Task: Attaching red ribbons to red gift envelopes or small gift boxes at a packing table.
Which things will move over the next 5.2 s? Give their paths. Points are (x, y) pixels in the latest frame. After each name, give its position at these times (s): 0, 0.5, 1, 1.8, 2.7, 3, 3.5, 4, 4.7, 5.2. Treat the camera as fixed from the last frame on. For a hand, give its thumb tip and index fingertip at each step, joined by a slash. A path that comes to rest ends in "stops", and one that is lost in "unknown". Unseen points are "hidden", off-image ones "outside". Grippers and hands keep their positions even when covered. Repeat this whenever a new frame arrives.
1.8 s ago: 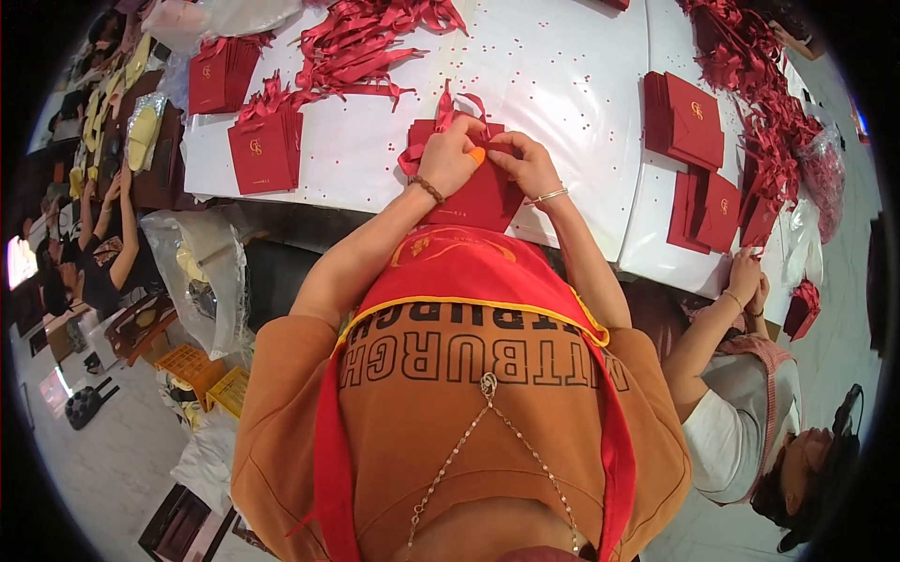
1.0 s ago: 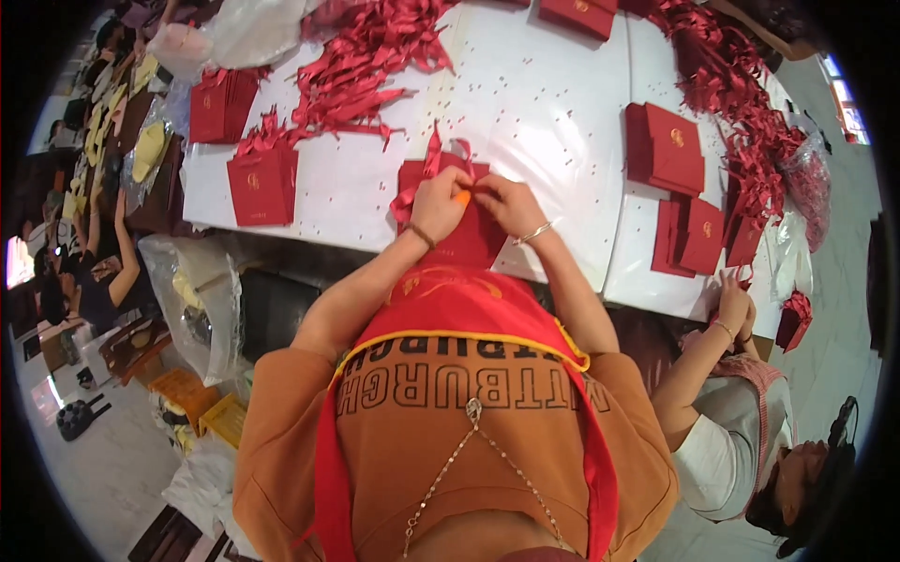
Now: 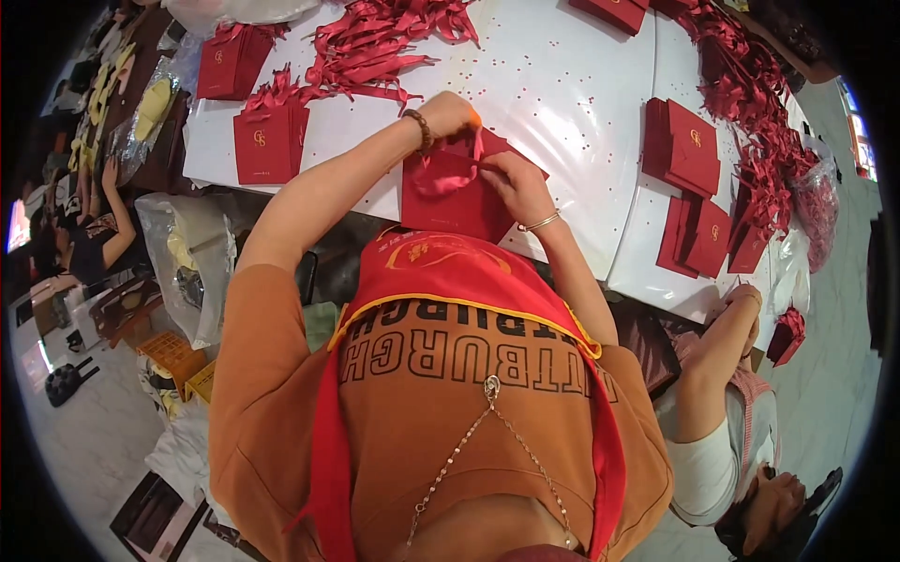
red gift bag with gold logo: (450, 190) (448, 189) (446, 189) (445, 160) (277, 138) (268, 139) (261, 131) stops
red gift bag with gold logo: (503, 177) (503, 177) (503, 177) (503, 177) (503, 177) (503, 177) (503, 177) (478, 178) (466, 185) (474, 192)
red satin ribbon: (449, 183) (453, 178) (454, 177) (468, 127) (283, 88) (278, 83) stops
red satin ribbon: hidden hidden hidden hidden hidden hidden (409, 69) (386, 83) (391, 119) (387, 140)
left hand: (480, 126)/(473, 135) (446, 131)/(435, 135) (480, 129)/(474, 125) (422, 136)/(418, 121) (257, 124)/(249, 109) (261, 109)/(258, 97) (423, 61)/(418, 54) (375, 30)/(377, 21) (449, 159)/(452, 156) (455, 164)/(454, 159)

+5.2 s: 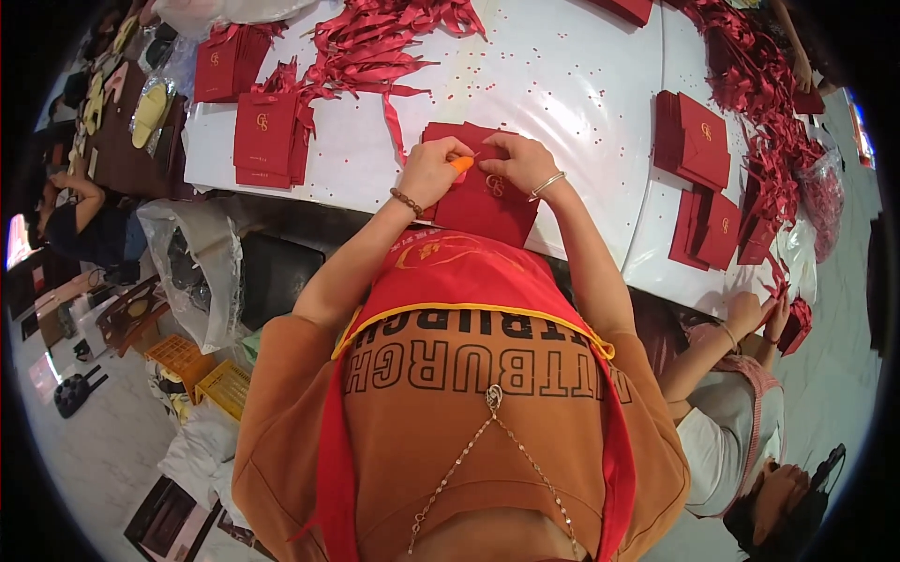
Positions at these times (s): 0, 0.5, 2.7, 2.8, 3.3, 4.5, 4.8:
red satin ribbon: (397, 138) (395, 138) (442, 170) (442, 170) (457, 175) (460, 129) (459, 128)
left hand: (467, 160)/(465, 155) (468, 156)/(469, 151) (417, 117)/(400, 120) (416, 116)/(400, 118) (478, 129)/(485, 128) (490, 168)/(491, 161) (487, 167)/(489, 161)
right hand: (483, 165)/(486, 143) (483, 164)/(485, 142) (470, 159)/(478, 147) (470, 159)/(478, 147) (475, 163)/(484, 149) (509, 164)/(512, 153) (507, 169)/(511, 154)

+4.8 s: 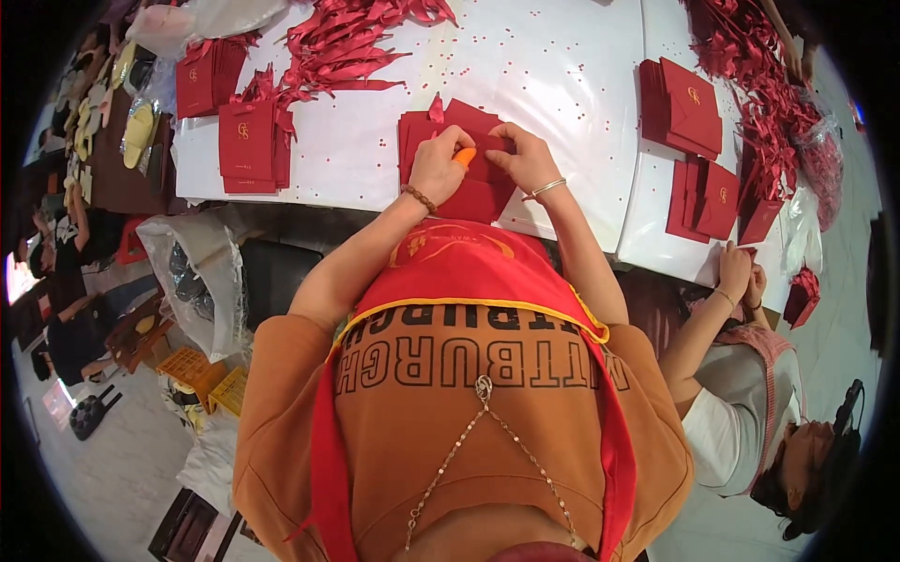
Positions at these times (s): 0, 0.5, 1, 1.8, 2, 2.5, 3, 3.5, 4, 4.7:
red gift bag with gold logo: (465, 180) (467, 180) (448, 185) (443, 182) (444, 181) (441, 179) (436, 167) (469, 160) (461, 166) (457, 174)
red satin ribbon: (436, 117) (434, 119) (441, 170) (436, 171) (435, 172) (442, 141) (471, 89) (475, 93) (473, 92) (461, 92)
red satin ribbon: hidden hidden hidden hidden hidden hidden hidden (360, 85) (349, 100) (354, 117)
left hand: (469, 152)/(470, 147) (473, 146)/(475, 137) (461, 141)/(446, 141) (446, 95)/(442, 108) (444, 96)/(434, 98) (438, 80)/(428, 44) (441, 107)/(457, 102) (407, 93)/(409, 83) (409, 121)/(413, 114) (433, 133)/(435, 127)
right hand: (489, 153)/(492, 138) (487, 153)/(489, 142) (475, 164)/(473, 147) (470, 173)/(472, 161) (470, 168)/(472, 155) (471, 170)/(471, 158) (490, 156)/(491, 143) (544, 122)/(537, 126) (469, 136)/(470, 119) (449, 141)/(449, 120)

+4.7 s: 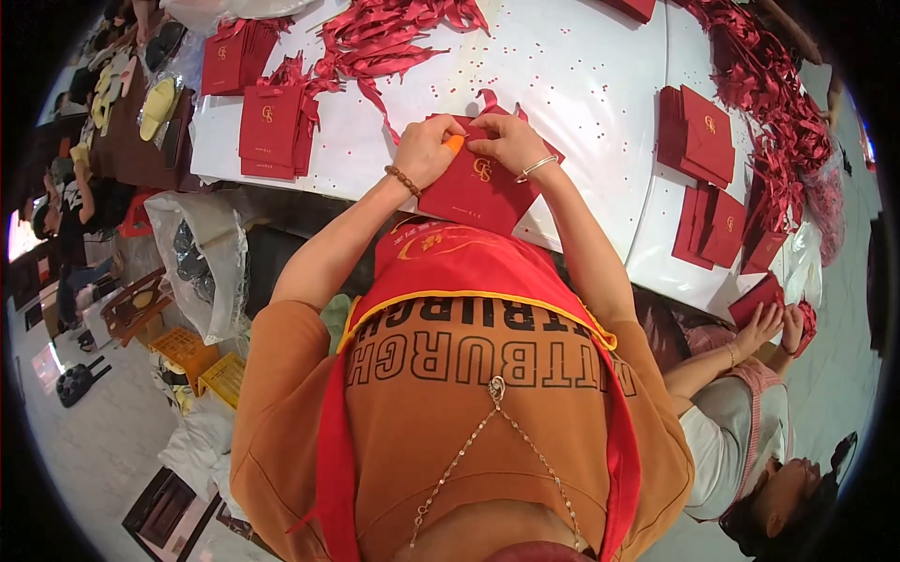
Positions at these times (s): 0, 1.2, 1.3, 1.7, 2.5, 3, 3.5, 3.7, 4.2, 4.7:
red satin ribbon: (488, 100) (480, 101) (474, 101) (510, 115) (476, 100) (507, 111) (512, 117) stops
red satin ribbon: (381, 112) (385, 132) (411, 157) (419, 163) (420, 161) (447, 154) (488, 149) (493, 156) (468, 206) (476, 198)
left hand: (457, 137)/(459, 132) (454, 124)/(448, 123) (456, 139)/(453, 139) (465, 132)/(457, 130) (414, 104)/(403, 107) (474, 132)/(468, 128) (491, 154)/(491, 150) (495, 156)/(493, 151) (492, 157)/(492, 152) (489, 163)/(492, 147)
right hand: (471, 146)/(473, 127) (471, 155)/(481, 142) (468, 162)/(476, 151) (467, 166)/(471, 156) (468, 149)/(478, 136) (508, 165)/(513, 144) (504, 162)/(514, 144) (503, 161)/(513, 143) (501, 162)/(511, 146) (502, 165)/(507, 151)

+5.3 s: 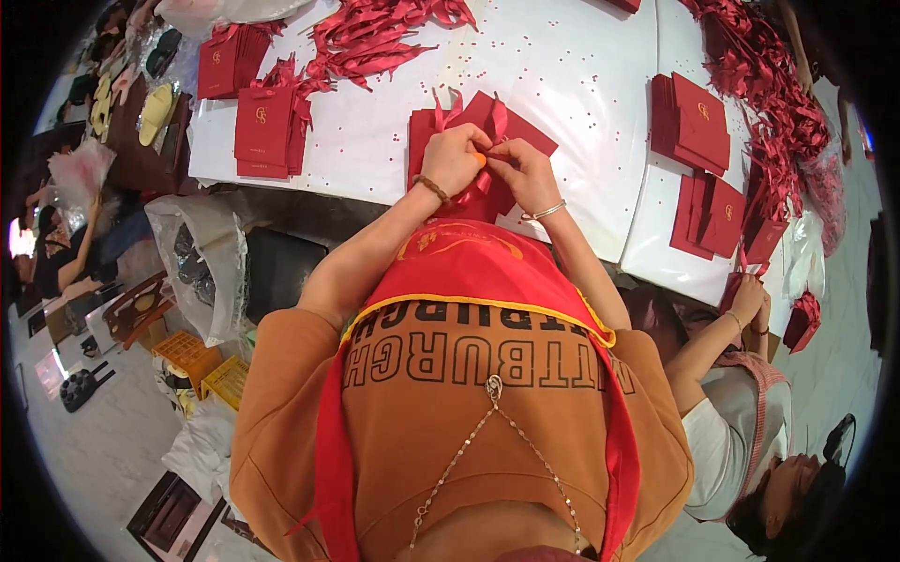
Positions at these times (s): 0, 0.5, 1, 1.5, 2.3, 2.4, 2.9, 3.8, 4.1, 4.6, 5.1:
red gift bag with gold logo: (460, 185) (452, 181) (451, 181) (448, 179) (436, 166) (439, 157) (422, 171) (259, 133) stops
red gift bag with gold logo: (496, 149) (496, 149) (496, 149) (496, 149) (496, 149) (496, 149) (496, 149) (489, 152) (486, 153) (481, 166) (472, 171)
red satin ribbon: (496, 115) (488, 122) (480, 122) (454, 117) hidden hidden hidden hidden hidden hidden hidden
red satin ribbon: (472, 187) (445, 192) (454, 193) (445, 186) (450, 128) (465, 120) (447, 117) (289, 82) (279, 80) stops
red satin ribbon: hidden hidden hidden hidden hidden hidden hidden hidden (389, 59) (399, 94) (393, 120)
left hand: (480, 157)/(483, 143) (472, 149)/(467, 148) (473, 148)/(468, 150) (434, 70)/(427, 73) (425, 45)/(431, 52) (394, 37)/(405, 38) (418, 129)/(412, 113) (280, 69)/(280, 57) (429, 57)/(428, 53) (443, 120)/(447, 113) (452, 141)/(454, 137)
right hand: (493, 163)/(493, 151) (493, 167)/(489, 153) (488, 166)/(484, 153) (486, 164)/(485, 152) (488, 162)/(490, 149) (494, 155)/(496, 142) (467, 135)/(479, 119) (510, 127)/(511, 122) (518, 126)/(520, 121) (492, 136)/(500, 118) (475, 146)/(480, 132)

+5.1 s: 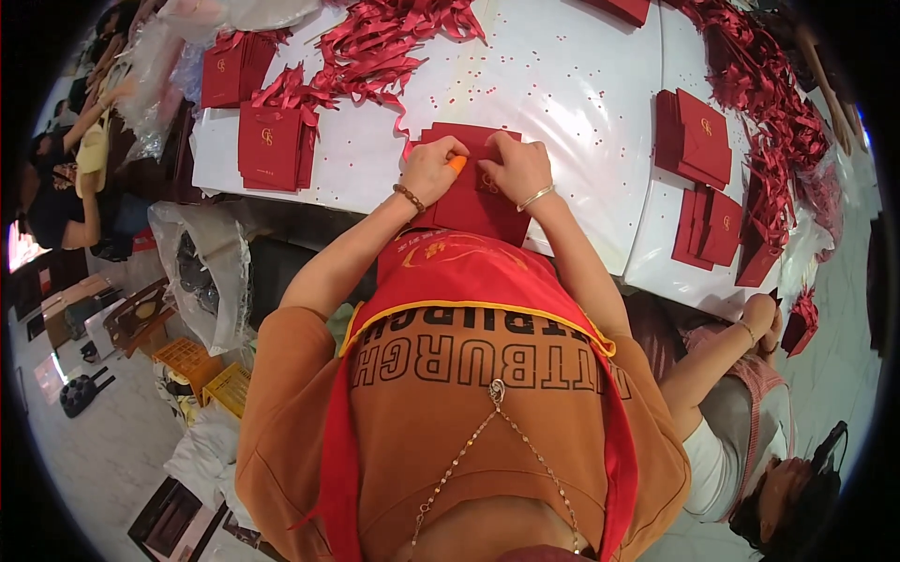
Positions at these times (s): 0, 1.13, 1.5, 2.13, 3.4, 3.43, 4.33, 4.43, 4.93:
red satin ribbon: (404, 135) (405, 143) (404, 144) (407, 146) (425, 157) (434, 167) (435, 149) (431, 154) (432, 172)
left hand: (462, 157)/(463, 152) (474, 154)/(474, 150) (469, 158)/(471, 138) (473, 157)/(478, 139) (477, 154)/(469, 153) (481, 150)/(473, 148) (411, 79)/(410, 73) (424, 79)/(429, 69) (460, 136)/(465, 134)
right hand: (485, 163)/(490, 148) (489, 161)/(485, 145) (487, 162)/(483, 146) (484, 165)/(484, 147) (471, 176)/(476, 168) (470, 176)/(474, 169) (472, 164)/(476, 152) (467, 159)/(470, 146) (500, 175)/(506, 156)

